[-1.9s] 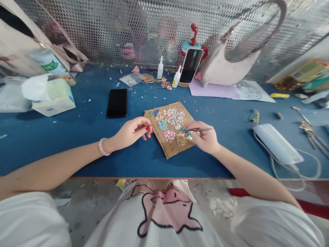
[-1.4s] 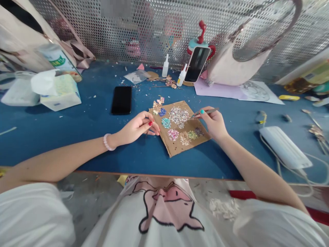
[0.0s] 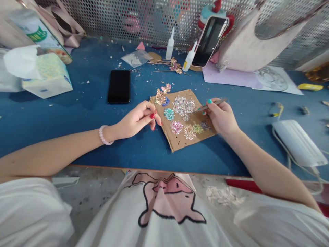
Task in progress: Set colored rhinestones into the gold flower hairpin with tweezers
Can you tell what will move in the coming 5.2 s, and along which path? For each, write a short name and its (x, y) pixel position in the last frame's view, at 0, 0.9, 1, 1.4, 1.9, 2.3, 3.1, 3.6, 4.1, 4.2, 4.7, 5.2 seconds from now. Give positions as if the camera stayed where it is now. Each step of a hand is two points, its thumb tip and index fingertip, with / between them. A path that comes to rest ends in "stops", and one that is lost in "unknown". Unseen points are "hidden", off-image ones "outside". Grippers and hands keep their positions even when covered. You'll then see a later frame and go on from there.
gold flower hairpin: (157, 105) (157, 104) (160, 110) (161, 123) (161, 127) (160, 129) (160, 128) (159, 127) (157, 127) (156, 128) stops
metal tweezers: (210, 105) (209, 107) (208, 111) (198, 126) (197, 128) (196, 128) (196, 128) (198, 127) (200, 129) (201, 130) (202, 128) (202, 127)
left hand: (156, 116)/(152, 115) (159, 117)/(152, 115) (160, 122)/(158, 118) (157, 135)/(167, 120) (159, 135)/(169, 122) (160, 136)/(167, 127) (161, 134)/(166, 125) (161, 129)/(166, 122) (159, 128)/(166, 122) (159, 128)/(167, 123) (156, 128)/(165, 127) (155, 129)/(164, 127)
right hand: (206, 101)/(207, 105) (204, 104)/(204, 107) (199, 109)/(199, 111) (188, 127)/(187, 129) (187, 129)/(186, 131) (187, 130)/(185, 132) (185, 130)/(184, 132) (187, 126)/(186, 131) (187, 130)/(185, 132) (187, 130)/(186, 133) (187, 129)/(186, 131) (189, 127)/(189, 130)

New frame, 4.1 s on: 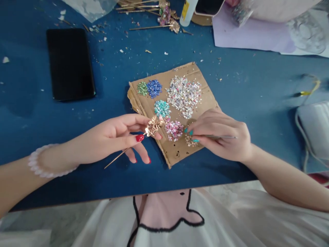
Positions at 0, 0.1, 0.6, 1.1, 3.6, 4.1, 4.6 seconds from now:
metal tweezers: (211, 136) (212, 137) (214, 135) (214, 133) hidden hidden (150, 212)
left hand: (148, 137)/(158, 122) (147, 138)/(159, 123) (143, 139)/(156, 130) (141, 139)/(156, 130) (146, 136)/(156, 128) (146, 137)/(156, 126) (145, 136)/(152, 127)

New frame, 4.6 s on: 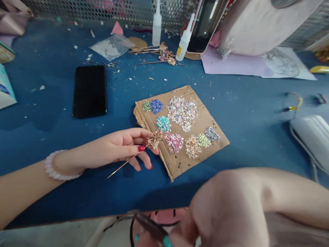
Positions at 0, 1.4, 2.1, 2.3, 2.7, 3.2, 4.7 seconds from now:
metal tweezers: (152, 228) (200, 139) (203, 140) (200, 141) (202, 143) (203, 144) (197, 143)
right hand: (155, 211)/outside (187, 137)/(189, 141) (188, 142)/(188, 144) (185, 143)/(185, 143) (189, 146)/(186, 145) (188, 149)/(187, 147) (184, 146)/(180, 145)

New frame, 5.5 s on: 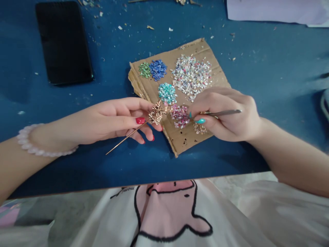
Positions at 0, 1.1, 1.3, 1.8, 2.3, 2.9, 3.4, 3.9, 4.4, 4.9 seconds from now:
gold flower hairpin: (147, 121) (148, 120) (148, 122) (150, 131) (149, 133) (148, 140) stops
metal tweezers: (213, 114) (214, 115) (218, 114) hidden hidden (221, 148) (218, 148) (219, 149) (217, 151) (217, 152)
left hand: (151, 123)/(164, 112) (149, 126)/(164, 104) (149, 126)/(163, 105) (153, 133)/(169, 115) (153, 137)/(171, 115) (145, 140)/(165, 125) (144, 142)/(161, 126) (146, 142)/(162, 127) stops

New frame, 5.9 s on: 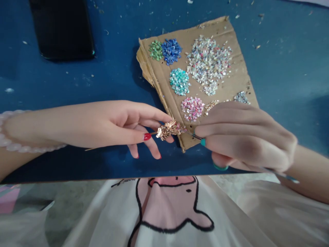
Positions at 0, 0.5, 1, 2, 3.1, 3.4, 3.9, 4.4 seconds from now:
metal tweezers: (241, 156) (240, 157) (264, 139) (231, 104) (233, 104) (234, 104) (236, 101) (238, 102)
left hand: (150, 135)/(170, 121) (150, 135)/(170, 122) (153, 132)/(172, 118) (155, 137)/(177, 122) (157, 140)/(176, 122) (159, 142)/(176, 122) (155, 136)/(176, 121) (156, 133)/(175, 114)
right hand: (212, 163)/(202, 152) (212, 165)/(200, 152) (233, 140)/(207, 125) (206, 107)/(202, 110) (211, 106)/(204, 110) (210, 107)/(205, 110) (216, 104)/(205, 108) (216, 105)/(204, 109)

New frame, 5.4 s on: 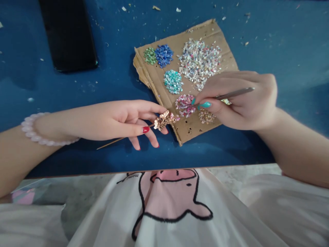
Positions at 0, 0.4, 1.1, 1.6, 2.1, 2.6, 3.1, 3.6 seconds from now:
metal tweezers: (221, 97) (221, 97) (222, 95) (221, 98) (221, 101) (219, 101) (223, 101) (228, 117)
right hand: (202, 102)/(195, 106) (199, 103)/(195, 107) (199, 98)/(193, 104) (199, 103)/(192, 108) (200, 105)/(194, 108) (198, 106)/(190, 110) (200, 105)/(194, 111) (201, 119)/(192, 123)

